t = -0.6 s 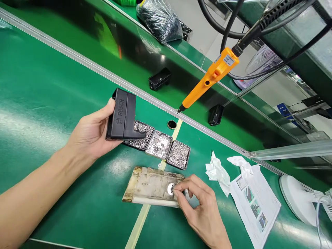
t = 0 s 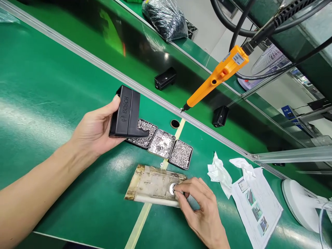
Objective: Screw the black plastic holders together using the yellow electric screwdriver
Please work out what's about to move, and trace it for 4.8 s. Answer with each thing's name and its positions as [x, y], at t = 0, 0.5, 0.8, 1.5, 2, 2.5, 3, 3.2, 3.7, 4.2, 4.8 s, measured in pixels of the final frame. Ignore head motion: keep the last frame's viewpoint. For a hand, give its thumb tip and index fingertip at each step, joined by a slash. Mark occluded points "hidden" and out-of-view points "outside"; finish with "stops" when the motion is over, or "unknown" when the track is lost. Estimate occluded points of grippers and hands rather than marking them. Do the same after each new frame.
black plastic holder: [127, 114] [127, 114] [128, 115] [128, 115] [129, 117] [134, 121] [188, 159] [189, 178] [173, 189] [171, 192] [171, 194]
left hand: [120, 97]/[131, 98] [122, 96]/[133, 98] [121, 97]/[132, 98] [123, 98]/[134, 99] [124, 99]/[134, 101] [131, 102]/[141, 103] [184, 156]/[181, 125] [177, 189]/[184, 155] [158, 199]/[170, 174] [156, 198]/[172, 171] [158, 199]/[170, 174]
right hand: [179, 193]/[175, 193] [179, 192]/[176, 193] [178, 191]/[177, 196] [178, 191]/[176, 195] [178, 190]/[176, 194] [189, 183]/[188, 178] [190, 180]/[206, 159] [199, 198]/[212, 172] [188, 206]/[191, 180] [189, 214]/[189, 179] [191, 213]/[190, 181]

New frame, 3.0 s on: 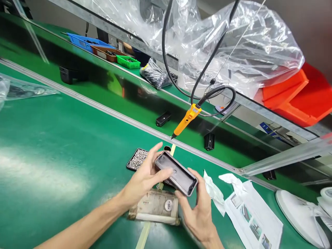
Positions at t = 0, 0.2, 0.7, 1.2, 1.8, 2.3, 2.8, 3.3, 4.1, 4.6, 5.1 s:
black plastic holder: [176, 173] [181, 189] [173, 199] [174, 194] [175, 194] [173, 200] [173, 200] [173, 200] [177, 199] [178, 201] [175, 201]
small metal washer: hidden hidden hidden hidden hidden hidden hidden hidden [163, 203] [170, 205] [170, 204]
left hand: [171, 167]/[169, 149] [169, 194]/[173, 170] [156, 213]/[165, 188] [155, 213]/[166, 186] [156, 214]/[165, 189] [154, 174]/[157, 171] [158, 165]/[157, 171] [159, 159]/[156, 166] [154, 204]/[165, 205] [160, 241]/[175, 203] [153, 161]/[152, 162]
right hand: [180, 190]/[188, 170] [189, 206]/[195, 182] [182, 218]/[182, 193] [183, 225]/[181, 193] [185, 224]/[181, 195] [174, 226]/[181, 195] [174, 225]/[181, 195] [174, 224]/[181, 194] [173, 224]/[181, 193] stops

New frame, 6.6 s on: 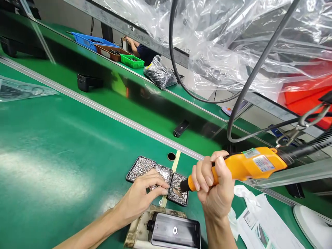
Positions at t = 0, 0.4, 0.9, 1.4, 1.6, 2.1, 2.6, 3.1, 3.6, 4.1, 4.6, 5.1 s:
black plastic holder: [175, 231] [175, 231] [175, 231] [175, 231] [175, 231] [177, 222] [177, 221] [177, 221] [177, 223] [176, 225] stops
yellow electric screwdriver: [236, 168] [228, 170] [225, 171] [218, 166] [218, 160] [197, 137] [193, 137] [193, 137] [197, 137] stops
left hand: [166, 187]/[169, 192] [168, 192]/[169, 197] [167, 190]/[171, 198] [169, 194]/[172, 195] [168, 193]/[170, 187] [174, 231]/[186, 216] [174, 224]/[184, 215] [175, 229]/[181, 216] [174, 233]/[182, 217] [170, 233]/[179, 220] [167, 232]/[180, 219] [166, 231]/[180, 219]
right hand: [218, 155]/[215, 162] [207, 159]/[206, 169] [202, 160]/[201, 170] [199, 156]/[198, 166] [201, 148]/[202, 155] [187, 130]/[190, 135] [182, 131]/[185, 135] [182, 131]/[184, 136] [187, 131]/[189, 135] stops

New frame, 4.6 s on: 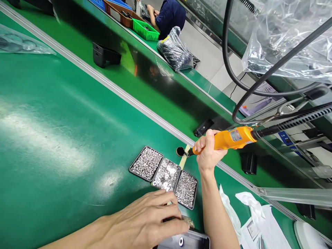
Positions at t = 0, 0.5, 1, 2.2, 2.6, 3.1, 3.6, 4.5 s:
black plastic holder: [184, 241] [184, 241] [184, 242] [181, 248] [181, 248] outside outside [197, 247]
yellow electric screwdriver: [225, 140] [226, 140] [226, 140] hidden hidden outside hidden [246, 147]
left hand: [173, 244]/[190, 233] [172, 243]/[189, 233] [171, 243]/[189, 233] outside/[188, 235] outside/[188, 233] outside/[187, 232] outside/[183, 236] outside/[199, 241]
right hand: [210, 129]/[211, 136] [214, 129]/[212, 136] [213, 129]/[212, 136] outside outside outside outside [238, 201]/[242, 185]

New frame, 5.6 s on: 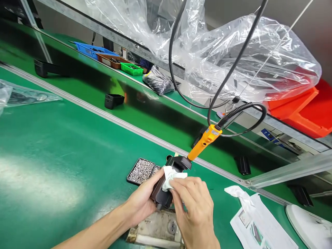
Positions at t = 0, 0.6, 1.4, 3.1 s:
white wiping cloth: [172, 177] [172, 178] [196, 172] [219, 205]
left hand: [166, 169]/[174, 173] [166, 168]/[175, 171] [164, 166]/[170, 174] [165, 167]/[175, 180]
right hand: [174, 188]/[168, 183] [174, 183]/[168, 185] [200, 167]/[201, 165] [234, 201]/[232, 193]

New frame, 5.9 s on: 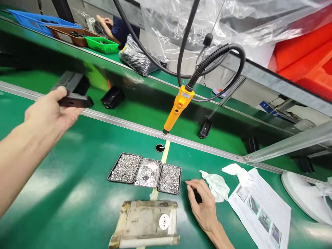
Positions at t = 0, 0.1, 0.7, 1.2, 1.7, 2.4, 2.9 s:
black plastic holder: hidden [80, 100] [112, 144] [112, 146] [112, 147] [117, 147] [114, 149]
right hand: [190, 187]/[185, 183] [187, 187]/[183, 184] [175, 180]/[172, 183] [175, 182]/[174, 180] [175, 181]/[173, 184] [171, 218]/[168, 226] [170, 220]/[165, 223]

